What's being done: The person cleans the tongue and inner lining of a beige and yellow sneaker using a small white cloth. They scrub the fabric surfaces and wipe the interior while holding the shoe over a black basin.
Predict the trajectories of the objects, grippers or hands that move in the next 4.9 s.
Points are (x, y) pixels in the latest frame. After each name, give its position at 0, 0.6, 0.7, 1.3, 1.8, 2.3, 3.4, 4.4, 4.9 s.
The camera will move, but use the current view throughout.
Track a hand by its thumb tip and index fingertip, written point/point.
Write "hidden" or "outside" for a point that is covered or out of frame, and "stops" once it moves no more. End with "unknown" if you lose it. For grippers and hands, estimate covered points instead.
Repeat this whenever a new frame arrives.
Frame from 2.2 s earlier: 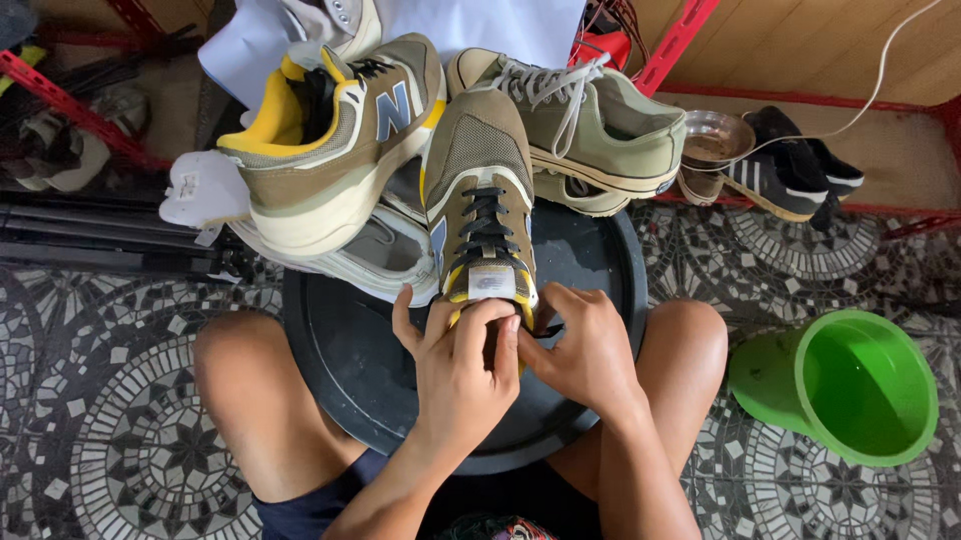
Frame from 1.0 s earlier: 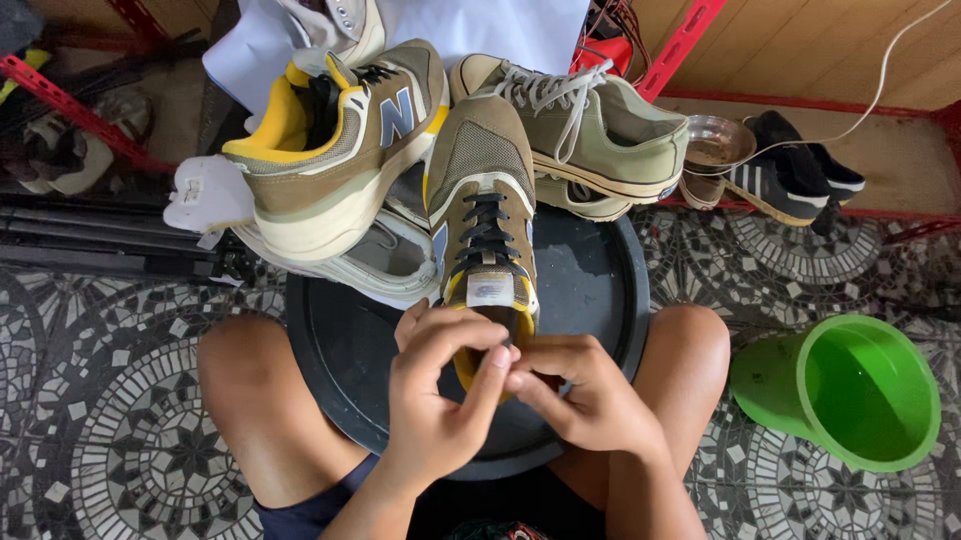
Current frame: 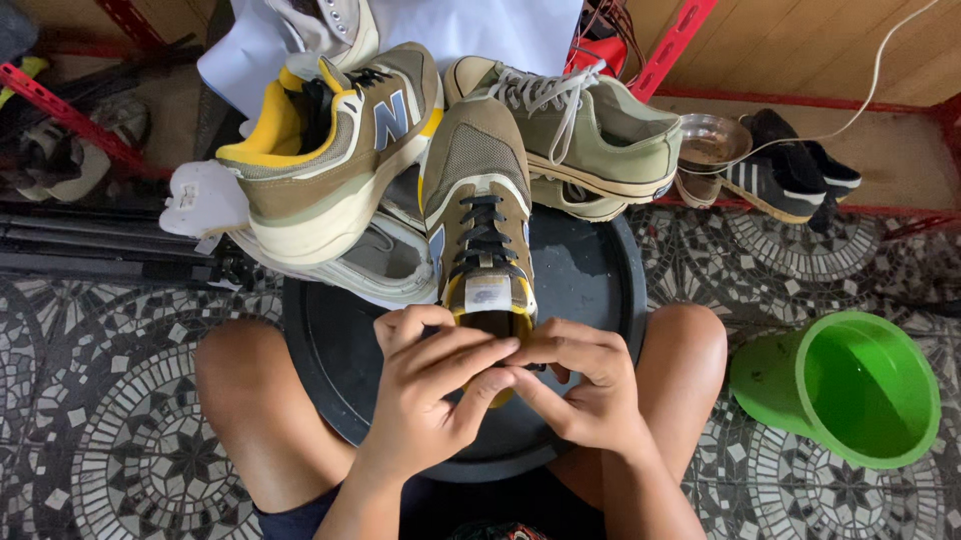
black shoelace: (510, 364) (477, 355) (515, 370) (493, 374) (487, 394) (480, 368) (504, 345) (530, 309) (547, 305)
left hand: (508, 369)/(515, 344) (413, 344)/(418, 343) (447, 386)/(446, 343) (475, 374)/(471, 379) (472, 388)/(457, 400) (410, 377)/(399, 395) (484, 338)/(491, 337) (501, 317)/(504, 304) (504, 303)/(515, 295)
right hand: (507, 372)/(505, 362) (543, 359)/(548, 354) (525, 372)/(525, 364) (509, 381)/(517, 392) (505, 393)/(502, 394) (548, 356)/(540, 351) (512, 365)/(512, 346) (516, 319)/(534, 290) (552, 304)/(548, 294)

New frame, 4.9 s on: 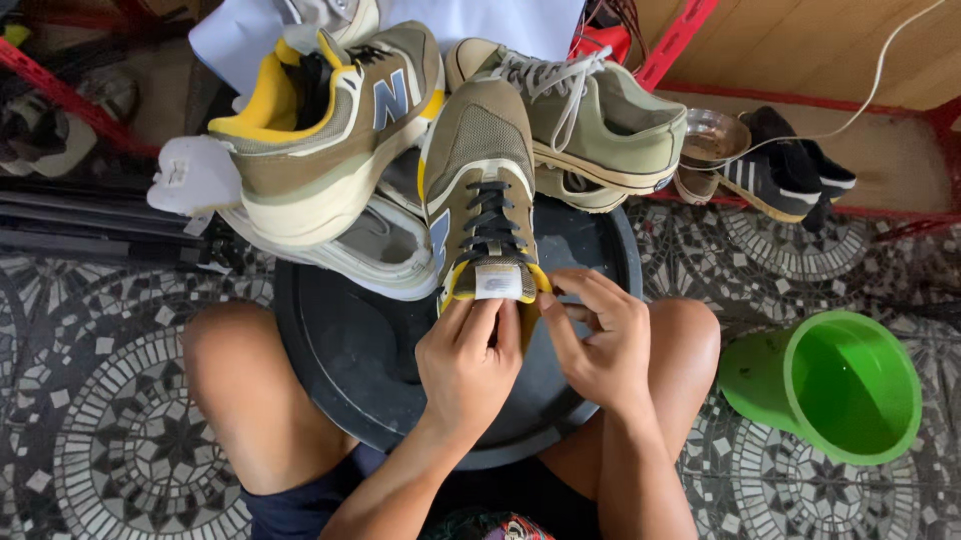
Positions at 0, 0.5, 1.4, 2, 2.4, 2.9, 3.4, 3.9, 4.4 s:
black shoelace: (544, 294) (544, 294) (525, 297) (528, 293) (529, 294) (529, 295) (531, 293) (528, 301) (524, 301)
right hand: (549, 293)/(545, 283) (540, 296)/(537, 287) (520, 295)/(525, 281) (519, 298)/(525, 282) (521, 300)/(528, 283) (520, 297)/(529, 291) (524, 293)/(529, 295) (519, 308)/(521, 294) (510, 308)/(522, 283)

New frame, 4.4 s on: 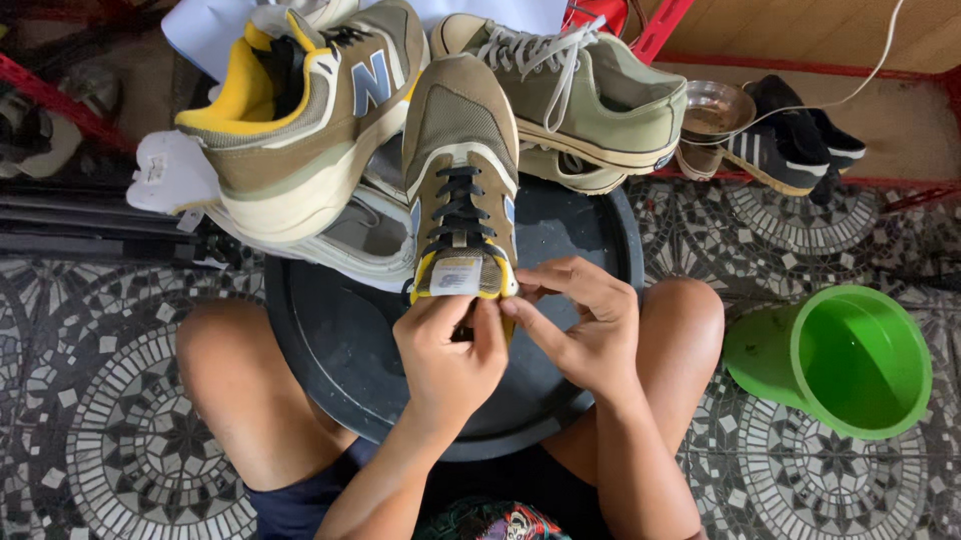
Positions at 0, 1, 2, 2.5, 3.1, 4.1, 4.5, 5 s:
beige and yellow sneaker: (463, 202) (466, 202) (532, 305) (520, 340) (481, 202) (505, 251) (504, 247) (507, 233)
black shoelace: (518, 293) (522, 289) (573, 377) (622, 373) (493, 321) (474, 252) (468, 250) (467, 258)
left hand: (485, 285)/(499, 284) (490, 282)/(502, 289) (538, 387)/(483, 284) (535, 321)/(508, 319) (434, 270)/(414, 227) (437, 243)/(449, 238) (441, 249)/(451, 241) (443, 258)/(455, 247)
right hand: (503, 300)/(515, 274) (518, 294)/(520, 283) (593, 311)/(583, 307) (545, 269)/(545, 286) (411, 200)/(415, 213) (486, 260)/(483, 249) (481, 250)/(476, 254) (479, 248)/(474, 254)

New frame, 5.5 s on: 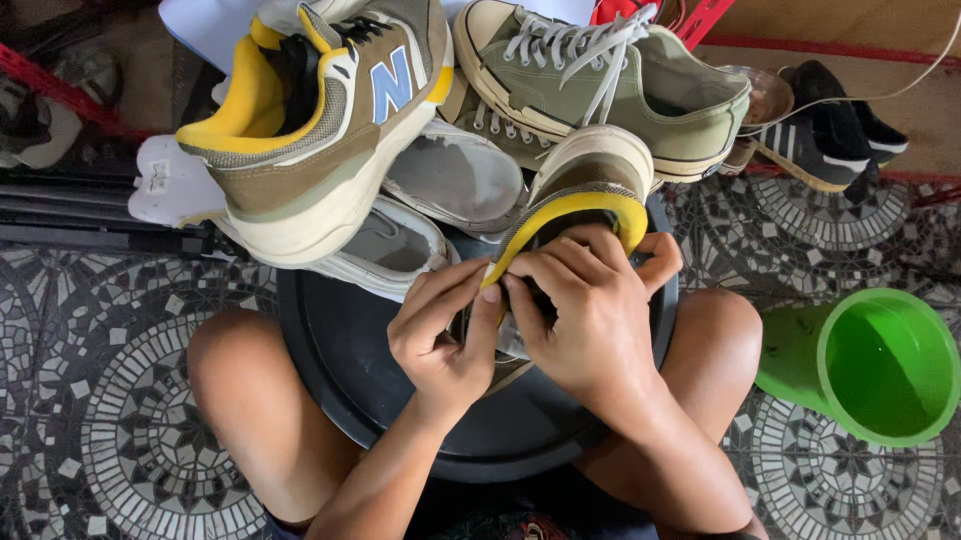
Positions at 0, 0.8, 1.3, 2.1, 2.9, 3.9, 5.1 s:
left hand: (486, 283)/(497, 271) (493, 288)/(497, 265) (494, 290)/(500, 270) (494, 289)/(496, 266) (470, 271)/(484, 264) (501, 270)/(493, 252) (507, 282)/(501, 269)
right hand: (519, 269)/(517, 285) (526, 265)/(526, 281) (532, 263)/(523, 283) (525, 259)/(512, 271) (509, 267)/(506, 275) (522, 262)/(522, 264) (542, 265)/(533, 261)

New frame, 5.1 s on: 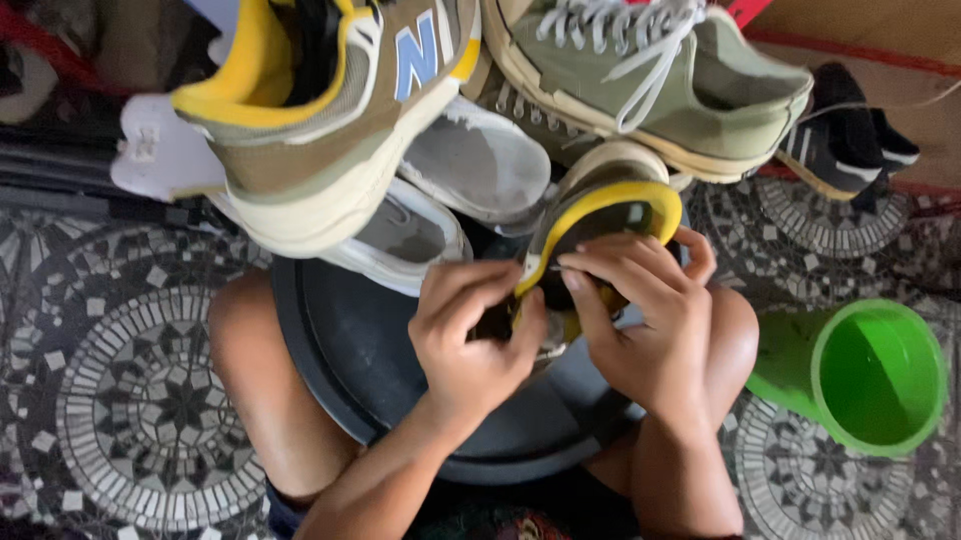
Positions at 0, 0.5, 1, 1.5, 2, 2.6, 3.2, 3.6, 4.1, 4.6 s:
beige and yellow sneaker: (571, 262) (589, 297) (569, 310) (575, 316) (569, 314) (566, 323) (553, 331) (545, 328) (534, 331) (543, 334)
black shoelace: (553, 267) hidden hidden hidden (581, 367) (581, 374) (551, 359) (540, 355) hidden hidden
left hand: (533, 286)/(528, 272) (590, 383)/(560, 275) (554, 393)/(572, 322) (560, 396)/(587, 325) (562, 394)/(578, 321) (558, 390)/(577, 321) (539, 377)/(564, 306) (535, 370)/(554, 318) (527, 371)/(544, 296) (534, 339)/(543, 298)
right hand: (572, 269)/(563, 265) (606, 286)/(594, 279) (614, 333)/(608, 327) (630, 347)/(612, 353) (600, 342)/(592, 339) (609, 327)/(592, 341) (573, 350)/(562, 318) (569, 324)/(544, 311) (564, 315)/(536, 311) (569, 292)/(543, 302)

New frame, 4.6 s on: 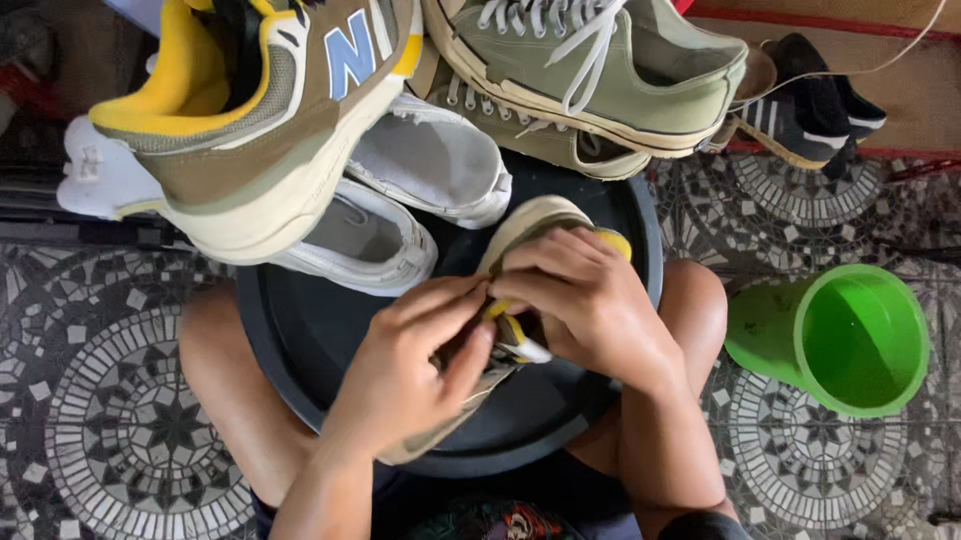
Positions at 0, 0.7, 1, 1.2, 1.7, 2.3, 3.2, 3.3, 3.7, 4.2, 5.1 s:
black shoelace: hidden (550, 333) (548, 329) (555, 349) (558, 346) (554, 344) (557, 345) (559, 347) (579, 332) stops
left hand: (488, 328)/(497, 287) (499, 311)/(486, 328) (497, 300)/(506, 300) (521, 296)/(511, 280) (518, 288)/(496, 298) (512, 286)/(492, 299) (520, 280)/(479, 298) (517, 282)/(485, 302) (516, 288)/(477, 303) (516, 281)/(496, 295) (515, 279)/(490, 300)
right hand: (522, 279)/(498, 291) (533, 280)/(529, 288) (528, 276)/(521, 285) (528, 276)/(523, 277) (530, 273)/(527, 271) (530, 272)/(534, 271) (533, 271)/(533, 269) (535, 269)/(532, 269) (530, 266)/(531, 272) (518, 271)/(515, 278) (536, 291)/(521, 270)

